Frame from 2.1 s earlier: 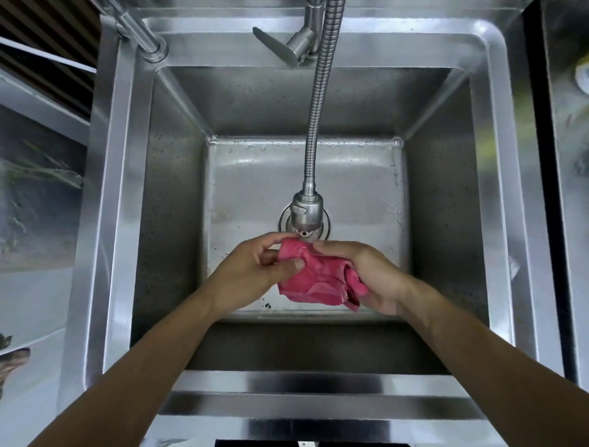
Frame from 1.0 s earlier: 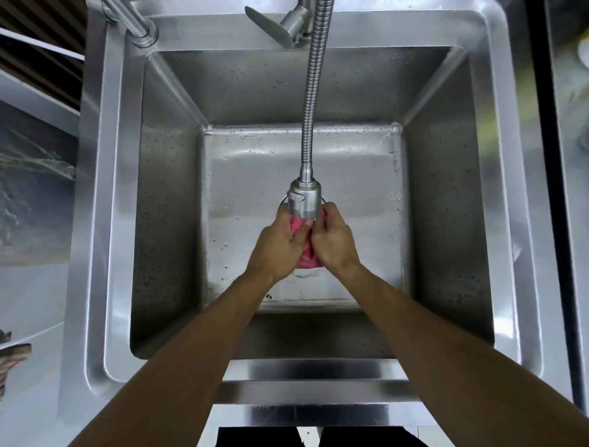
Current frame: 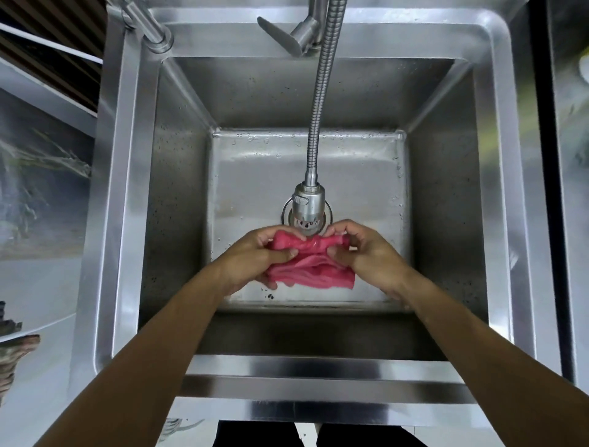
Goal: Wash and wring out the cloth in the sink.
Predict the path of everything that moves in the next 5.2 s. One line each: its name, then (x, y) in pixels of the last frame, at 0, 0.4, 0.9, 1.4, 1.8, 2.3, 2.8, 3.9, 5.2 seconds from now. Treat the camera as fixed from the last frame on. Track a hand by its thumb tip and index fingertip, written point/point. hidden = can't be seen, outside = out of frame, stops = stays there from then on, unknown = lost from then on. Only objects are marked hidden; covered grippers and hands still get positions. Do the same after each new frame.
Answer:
pink cloth: (312, 261) (313, 246) (313, 210) (313, 195) (310, 184) (312, 189) (301, 239) (306, 252) (318, 245)
metal faucet lever: (280, 36) (280, 36) (280, 36) (278, 37) (287, 27) (295, 46) stops
left hand: (298, 252)/(304, 238) (291, 238)/(301, 218) (293, 83)/(293, 94) (307, 40)/(294, 57) (304, 39)/(286, 23) (280, 118)/(297, 151) (294, 231)/(313, 247) (281, 251)/(280, 248) (276, 228)/(295, 213)
right hand: (326, 249)/(321, 238) (333, 243)/(314, 216) (335, 199)/(315, 184) (334, 184)/(318, 166) (331, 174)/(317, 153) (330, 172)/(320, 150) (334, 228)/(314, 217) (316, 276)/(317, 271) (315, 296)/(331, 275)

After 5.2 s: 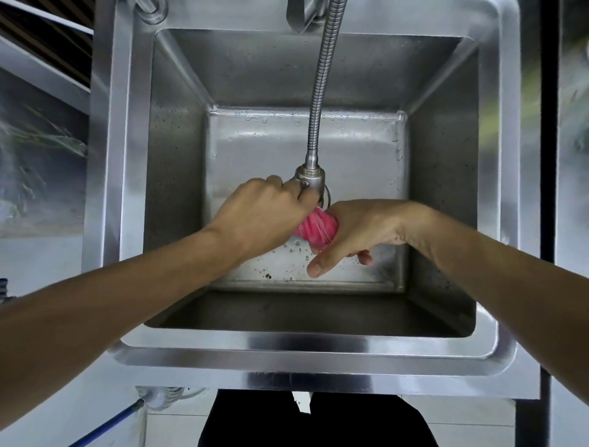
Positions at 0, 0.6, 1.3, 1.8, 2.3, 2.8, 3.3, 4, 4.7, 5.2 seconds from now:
pink cloth: (316, 227) (319, 234) (328, 231) (311, 232) (312, 237) (312, 232) (312, 233) (315, 237) (316, 235) (309, 219)
left hand: (274, 209)/(294, 194) (300, 259)/(295, 250) (294, 233)/(305, 212) (287, 231)/(288, 228) (291, 246)/(290, 245) (293, 242)/(293, 241) (293, 245)/(290, 245) (299, 259)/(293, 255) (321, 257)/(315, 245) (304, 245)/(294, 208)
right hand: (312, 276)/(328, 255) (332, 240)/(331, 236) (329, 246)/(315, 246) (311, 256)/(322, 252) (317, 252)/(319, 249) (320, 245)/(320, 241) (318, 245)/(321, 240) (323, 252)/(324, 248) (326, 261)/(320, 226) (319, 216)/(318, 227)

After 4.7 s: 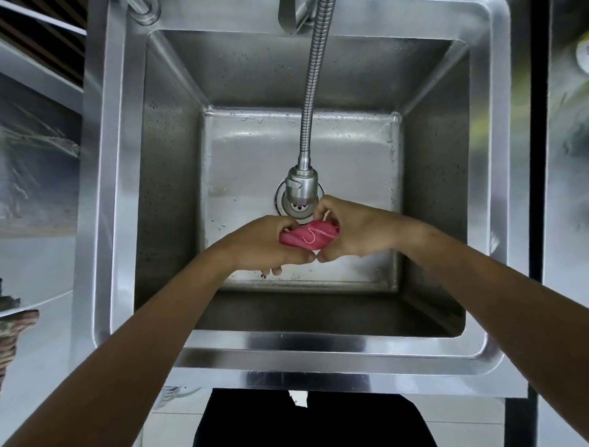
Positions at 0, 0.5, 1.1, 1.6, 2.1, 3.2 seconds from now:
pink cloth: (309, 235) (302, 220) (305, 235) (308, 242) (340, 248) outside
left hand: (314, 257)/(309, 245) (297, 245)/(288, 209) (288, 233)/(281, 208) (287, 248)/(302, 226) (316, 245)/(343, 227) outside
right hand: (319, 262)/(313, 227) (312, 217)/(311, 227) (336, 205)/(337, 234) (330, 238)/(321, 231) (368, 250)/(365, 237) outside

